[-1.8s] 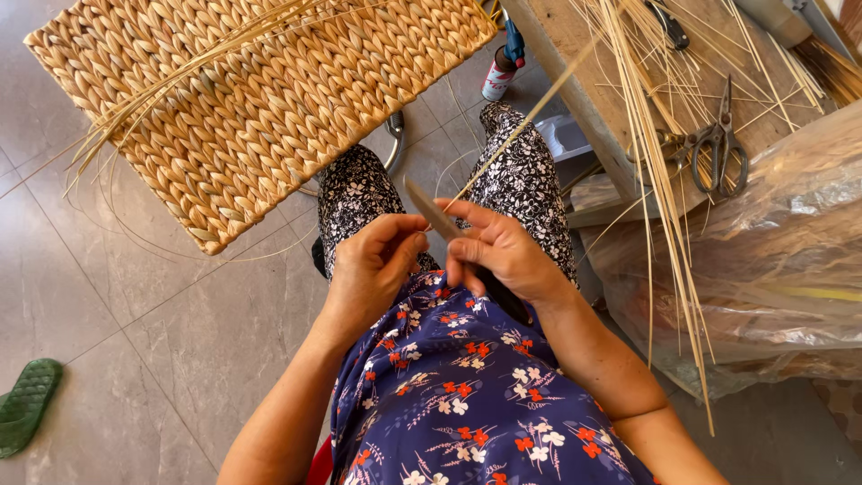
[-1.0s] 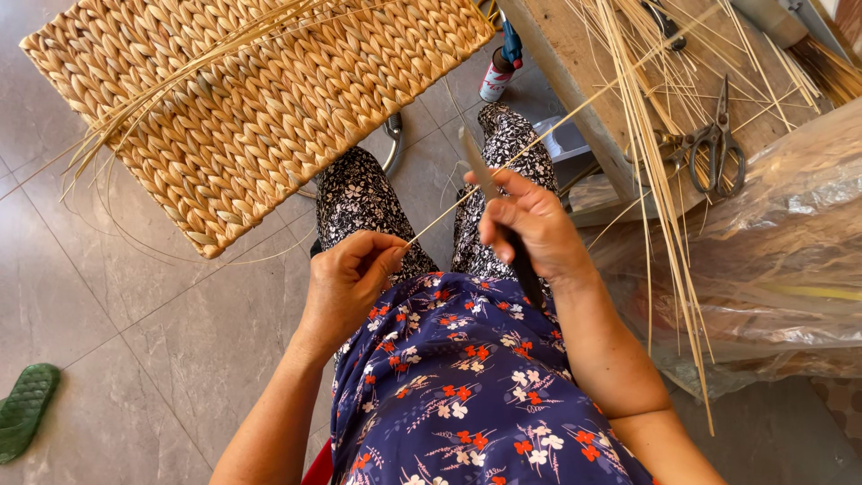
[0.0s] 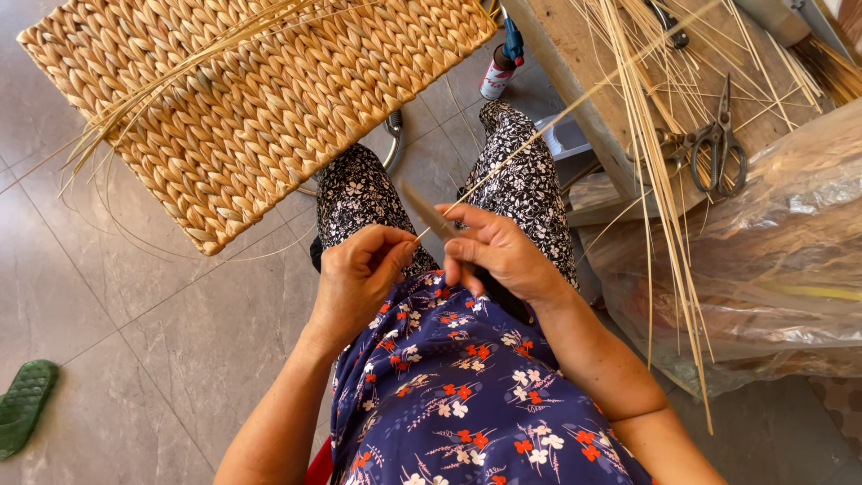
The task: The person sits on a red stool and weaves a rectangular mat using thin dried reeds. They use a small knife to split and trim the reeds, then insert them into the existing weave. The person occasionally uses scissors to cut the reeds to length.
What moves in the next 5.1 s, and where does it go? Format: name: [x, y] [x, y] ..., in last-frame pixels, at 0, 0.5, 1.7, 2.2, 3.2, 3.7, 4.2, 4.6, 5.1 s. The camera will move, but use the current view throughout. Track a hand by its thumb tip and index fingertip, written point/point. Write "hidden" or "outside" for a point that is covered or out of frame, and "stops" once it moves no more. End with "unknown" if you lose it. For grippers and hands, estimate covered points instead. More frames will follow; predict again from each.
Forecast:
small knife with black handle: [463, 251] [539, 198] [498, 220] [502, 217] [498, 215] [559, 182] [548, 160] [522, 156] [518, 148]
long thin dried reed: [478, 179] [462, 194] [448, 212] [447, 214] [438, 214] [409, 209] [217, 83] [192, 54] [248, 79]
left hand: [410, 246]/[409, 245] [385, 253]/[388, 251] [383, 264]/[390, 258] [386, 271]/[397, 258] [380, 256]/[389, 246] [326, 264]/[335, 261] [168, 205]/[181, 197] [149, 62]/[156, 68] [217, 79]/[220, 92]
right hand: [452, 244]/[431, 217] [529, 178]/[511, 146] [489, 206]/[469, 178] [493, 201]/[476, 173] [487, 203]/[468, 175] [553, 159]/[540, 131] [551, 124]/[542, 101] [523, 125]/[511, 111] [520, 119]/[506, 105]

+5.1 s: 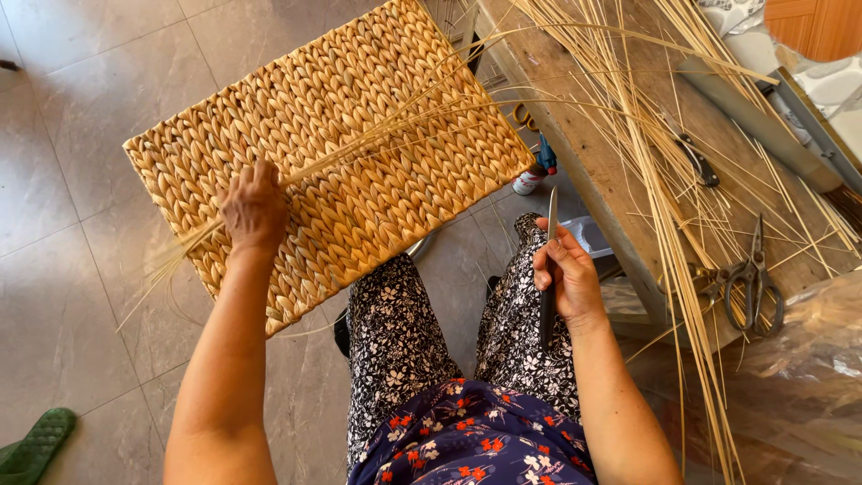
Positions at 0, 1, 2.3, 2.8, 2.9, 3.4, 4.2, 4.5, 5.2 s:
small knife with black handle: [550, 267] [551, 267] [560, 275] [556, 322] [559, 325] [536, 342] [759, 310] [819, 331] [628, 269]
long thin dried reed: [299, 170] [248, 144] [256, 170] stops
long thin dried reed: hidden hidden [379, 161] [471, 248] [477, 241] [462, 252] [471, 266] [456, 268] [291, 373]
bundle of thin dried reeds: [330, 158] [330, 158] [370, 164] [320, 194] stops
left hand: [271, 171]/[271, 181] [209, 171]/[208, 173] [366, 180]/[363, 184] [593, 270]/[609, 258] [618, 268]/[623, 259] [605, 299]/[623, 284] [301, 284]/[299, 277] [279, 298]/[282, 290] outside
right hand: [553, 241]/[540, 223] [555, 242]/[543, 224] [565, 247]/[551, 228] [567, 252]/[555, 240] [575, 259]/[557, 248] [589, 267]/[569, 247] [821, 280]/[804, 286] [850, 298]/[841, 308] [631, 242]/[631, 252]

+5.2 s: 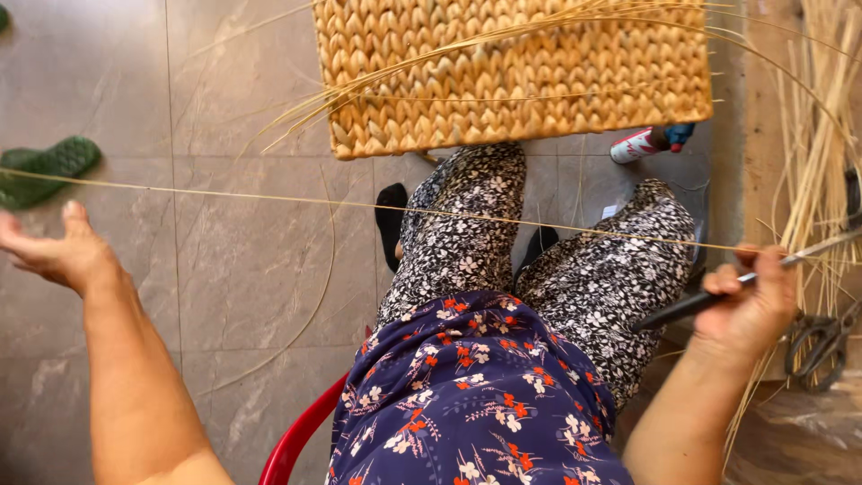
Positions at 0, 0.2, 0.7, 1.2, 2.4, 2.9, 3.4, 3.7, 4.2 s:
small knife with black handle: [757, 276] [645, 243] [520, 188] [509, 173] [510, 208] [527, 245] [573, 265] [584, 270] [672, 289]
long thin dried reed: [391, 207] [456, 192] [398, 192] [388, 196] [392, 222] [461, 236] [491, 251] [527, 253] [583, 241]
curved thin dried reed: [315, 310] [315, 310] [315, 310] [332, 274] [310, 319] [385, 236] [562, 42] [549, 63] hidden
left hand: [66, 199]/[30, 201] [194, 253]/[193, 249] [356, 218]/[347, 203] [359, 226]/[346, 207] [331, 322]/[326, 323] [267, 203]/[261, 192] [551, 78]/[559, 72] [585, 105]/[587, 70] [571, 253]/[582, 247]
right hand: [783, 252]/[771, 262] [666, 214]/[666, 217] [524, 166]/[523, 163] [511, 154]/[511, 153] [504, 190]/[504, 189] [520, 224]/[518, 226] [572, 243]/[571, 241] [587, 246]/[583, 243] [691, 264]/[657, 252]

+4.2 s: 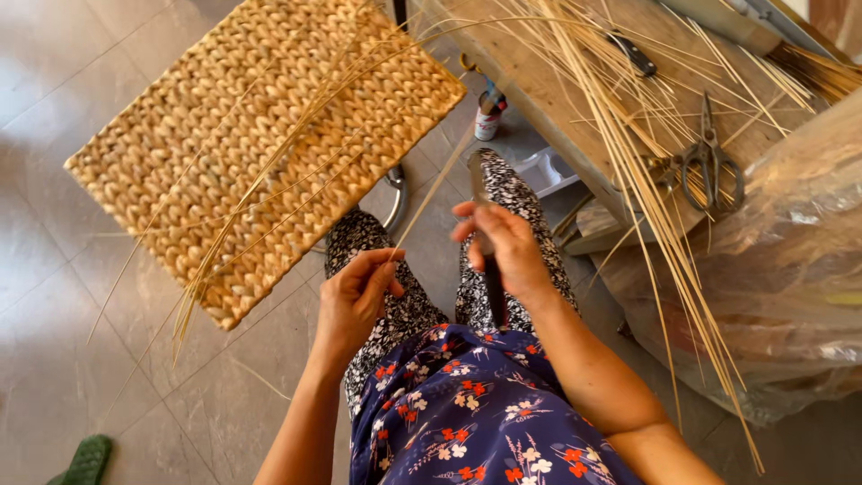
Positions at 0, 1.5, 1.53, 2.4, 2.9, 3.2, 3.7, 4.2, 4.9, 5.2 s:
small knife with black handle: [488, 240] [559, 280] [554, 281] [579, 258] [529, 288] [525, 270] [481, 304] [566, 238] [554, 259] [502, 297]
long thin dried reed: [397, 249] [475, 275] [478, 274] [437, 292] [387, 254] [458, 259] [448, 258] [457, 249] [481, 239] [480, 250]
left hand: [392, 266]/[402, 254] [422, 309]/[430, 298] [427, 308]/[436, 297] [366, 333]/[379, 322] [377, 285]/[391, 266] [435, 287]/[444, 279] [416, 290]/[421, 284] [375, 307]/[381, 304] [433, 278]/[438, 277] [455, 274]/[458, 269]
right hand: [484, 214]/[462, 218] [548, 259]/[522, 235] [543, 263]/[516, 240] [577, 234]/[550, 210] [516, 267]/[490, 221] [516, 247]/[484, 212] [466, 286]/[436, 255] [559, 213]/[536, 180] [549, 235]/[526, 193] [488, 274]/[467, 239]

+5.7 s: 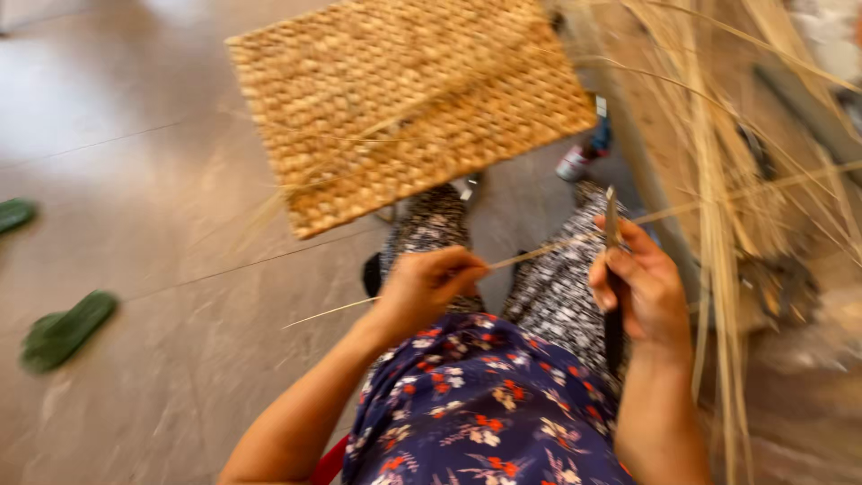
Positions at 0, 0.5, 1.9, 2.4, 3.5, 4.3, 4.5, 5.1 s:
small knife with black handle: [613, 279] [616, 285] [664, 267] [604, 284] [549, 283] [560, 268] [589, 250] [555, 281]
long thin dried reed: [545, 249] [514, 237] [516, 238] [564, 243] [517, 258] [510, 241] [514, 237] [485, 246]
left hand: [477, 274]/[480, 271] [465, 266]/[475, 259] [461, 261]/[463, 264] [469, 269]/[474, 272] [482, 276]/[489, 272] [465, 264]/[468, 266] [456, 263]/[459, 266] [458, 265]/[461, 267]
right hand: [616, 253]/[602, 223] [617, 262]/[610, 214] [671, 231]/[662, 194] [601, 257]/[590, 220] [545, 263]/[525, 239] [554, 243]/[540, 214] [587, 218]/[574, 193] [550, 250]/[540, 213]

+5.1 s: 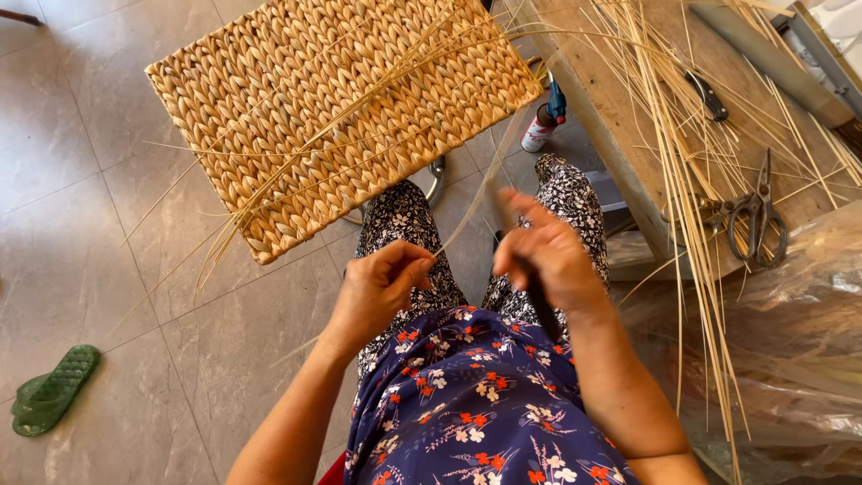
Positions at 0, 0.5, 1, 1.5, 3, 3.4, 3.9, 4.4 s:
small knife with black handle: [525, 263] [477, 297] [528, 233] [489, 269] [501, 258] [529, 247] [508, 256] [502, 263]
long thin dried reed: [451, 238] [458, 229] [456, 231] [412, 220] [430, 244] [430, 239] [462, 227] [450, 237]
left hand: [426, 263]/[430, 263] [429, 259]/[431, 258] [416, 265]/[417, 268] [397, 244]/[395, 242] [386, 281]/[397, 283] [334, 298]/[347, 275] [430, 247]/[441, 242] [423, 255]/[433, 243]
right hand: [515, 232]/[500, 195] [464, 273]/[448, 244] [522, 201]/[503, 178] [474, 245]/[455, 222] [491, 231]/[473, 203] [520, 218]/[503, 190] [500, 233]/[483, 205] [492, 240]/[474, 209]

